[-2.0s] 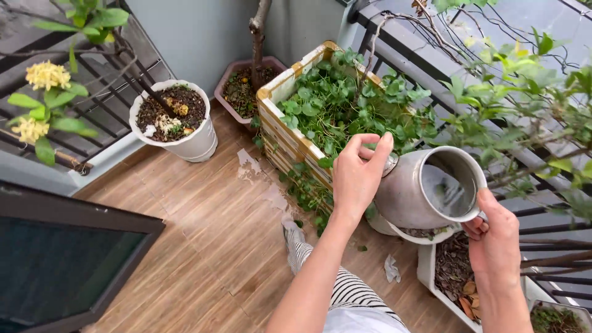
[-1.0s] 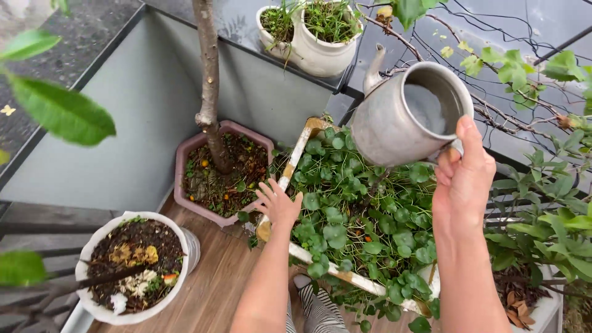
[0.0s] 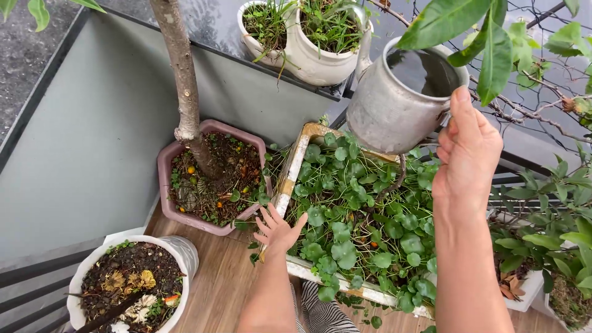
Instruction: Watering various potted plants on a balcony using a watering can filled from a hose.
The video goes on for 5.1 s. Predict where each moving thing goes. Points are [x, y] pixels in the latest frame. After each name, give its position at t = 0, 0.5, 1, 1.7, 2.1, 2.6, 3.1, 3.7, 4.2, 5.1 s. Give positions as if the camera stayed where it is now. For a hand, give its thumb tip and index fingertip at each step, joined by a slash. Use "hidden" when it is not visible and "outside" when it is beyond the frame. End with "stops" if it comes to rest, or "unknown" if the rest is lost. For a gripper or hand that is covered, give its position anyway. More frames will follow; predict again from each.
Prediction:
metal watering can: [404, 96] [413, 112] [410, 98] [384, 84] [385, 82] [429, 102] [426, 120] [426, 90] [404, 128] [355, 210]
left hand: [306, 214]/[267, 205] [305, 214]/[266, 205] [305, 214]/[267, 205] [306, 213]/[268, 204] [306, 214]/[269, 205] [305, 214]/[267, 205] [305, 214]/[268, 205] [306, 213]/[269, 204] [306, 210]/[269, 202] [293, 228]/[302, 208]
right hand: [460, 92]/[460, 127] [468, 109]/[471, 146] [467, 91]/[473, 129] [442, 77]/[446, 108] [446, 72]/[445, 96] [492, 108]/[496, 140] [492, 116]/[491, 148] [489, 91]/[487, 114] [471, 136]/[475, 159] [412, 214]/[424, 240]

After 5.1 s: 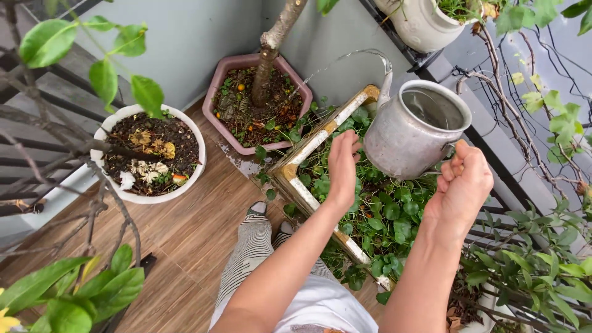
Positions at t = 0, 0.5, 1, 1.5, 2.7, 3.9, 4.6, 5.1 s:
metal watering can: [415, 130] [396, 110] [377, 96] [354, 88] [320, 99] [334, 135] [348, 151] [357, 158]
left hand: [348, 136]/[354, 131] [340, 126]/[350, 119] [325, 114]/[332, 107] [306, 110]/[312, 104] [279, 129]/[281, 122] [298, 162]/[295, 154] [313, 174]/[309, 168] [322, 180]/[318, 175]
right hand: [461, 147]/[462, 167] [441, 121]/[443, 139] [419, 98]/[418, 116] [395, 87]/[395, 105] [354, 98]/[359, 117] [372, 137]/[377, 157] [386, 157]/[391, 178] [395, 165]/[402, 186]

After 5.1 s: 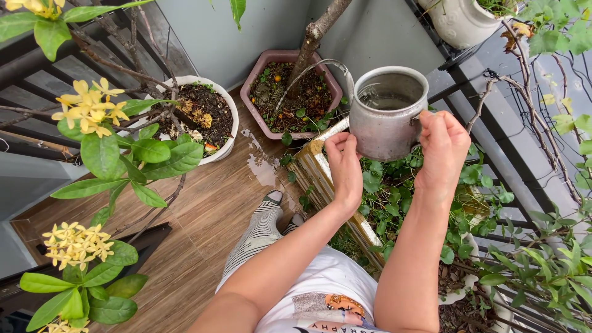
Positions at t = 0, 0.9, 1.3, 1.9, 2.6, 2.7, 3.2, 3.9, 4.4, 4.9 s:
metal watering can: [388, 114] [412, 128] [423, 133] [444, 138] [452, 140] [450, 140] [445, 139] [439, 137] [430, 133] [415, 126]
left hand: [352, 135]/[347, 136] [371, 148]/[366, 147] [380, 150]/[374, 149] [396, 155]/[396, 151] [404, 158]/[403, 152] [404, 158]/[401, 153] [401, 159]/[396, 156] [395, 158]/[392, 156] [385, 154]/[385, 155] [373, 150]/[374, 151]
right hand: [423, 118]/[428, 136] [451, 135]/[452, 152] [463, 141]/[464, 158] [484, 148]/[490, 172] [494, 150]/[492, 172] [493, 150]/[492, 173] [489, 150]/[489, 175] [485, 147]/[485, 173] [476, 141]/[476, 168] [460, 131]/[461, 158]

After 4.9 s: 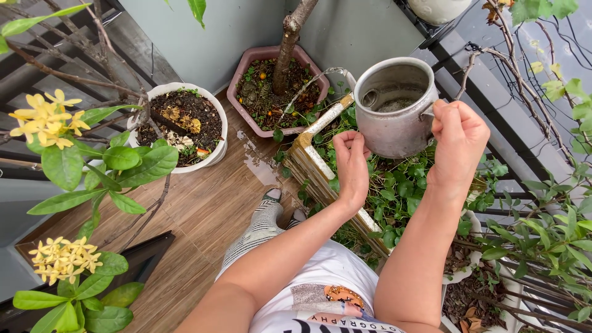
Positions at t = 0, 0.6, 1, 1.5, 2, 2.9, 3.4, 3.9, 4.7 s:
metal watering can: [395, 107] [370, 96] [369, 93] [389, 98] [414, 103] [420, 100] [410, 83] [386, 70] [328, 51]
left hand: [358, 136]/[359, 138] [336, 124]/[335, 126] [336, 123]/[336, 124] [353, 126]/[352, 128] [374, 131]/[374, 133] [381, 119]/[378, 119] [375, 100]/[369, 101] [356, 91]/[349, 93] [307, 80]/[301, 82]
right hand: [439, 108]/[442, 134] [408, 93]/[408, 117] [408, 90]/[408, 113] [429, 96]/[428, 120] [458, 102]/[456, 128] [460, 92]/[450, 105] [450, 70]/[433, 85] [422, 54]/[406, 68] [357, 31]/[344, 48]

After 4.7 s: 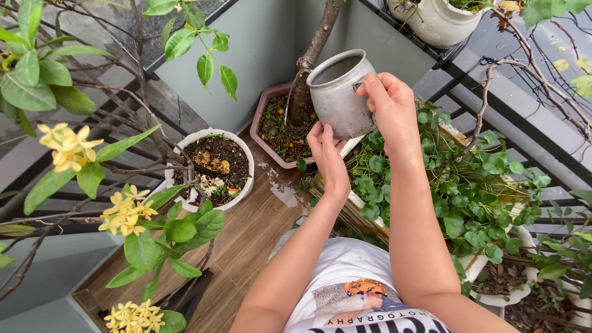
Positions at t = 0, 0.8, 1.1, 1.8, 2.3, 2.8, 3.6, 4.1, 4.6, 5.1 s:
metal watering can: [344, 94] [379, 93] [406, 96] [395, 104] [368, 103] [351, 102] [363, 101] [404, 96] [392, 97] [359, 102]
left hand: [327, 123]/[321, 122] [356, 120]/[346, 118] [381, 123]/[371, 120] [373, 137]/[370, 130] [351, 139]/[345, 131] [340, 139]/[334, 131] [350, 136]/[344, 129] [384, 131]/[379, 123] [378, 132]/[372, 125] [350, 137]/[345, 130]
right hand: [370, 77]/[359, 92] [409, 77]/[394, 90] [440, 81]/[423, 94] [427, 90]/[412, 106] [395, 88]/[385, 106] [374, 86]/[366, 107] [386, 85]/[377, 104] [430, 81]/[417, 99] [415, 83]/[405, 100] [376, 88]/[368, 106]

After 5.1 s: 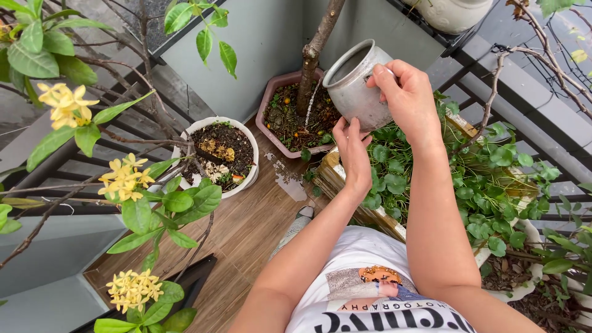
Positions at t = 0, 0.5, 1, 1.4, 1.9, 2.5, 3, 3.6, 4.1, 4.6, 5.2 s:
metal watering can: [361, 85] [354, 88] [384, 86] [385, 86] [349, 89] [344, 88] [372, 78] [394, 91] [459, 171] [515, 284] outside
left hand: [352, 121]/[348, 115] [346, 125]/[343, 120] [372, 123]/[370, 119] [375, 122]/[373, 118] [346, 124]/[345, 120] [340, 123]/[339, 121] [357, 110]/[358, 112] [356, 115]/[376, 120] [422, 152]/[418, 171] [529, 302]/[473, 253] outside
right hand: [377, 69]/[370, 88] [366, 72]/[360, 92] [398, 69]/[389, 88] [396, 68]/[389, 87] [353, 71]/[350, 90] [335, 76]/[337, 94] [353, 72]/[358, 79] [376, 102]/[380, 109] [477, 204]/[466, 210] [533, 329]/[512, 327] outside

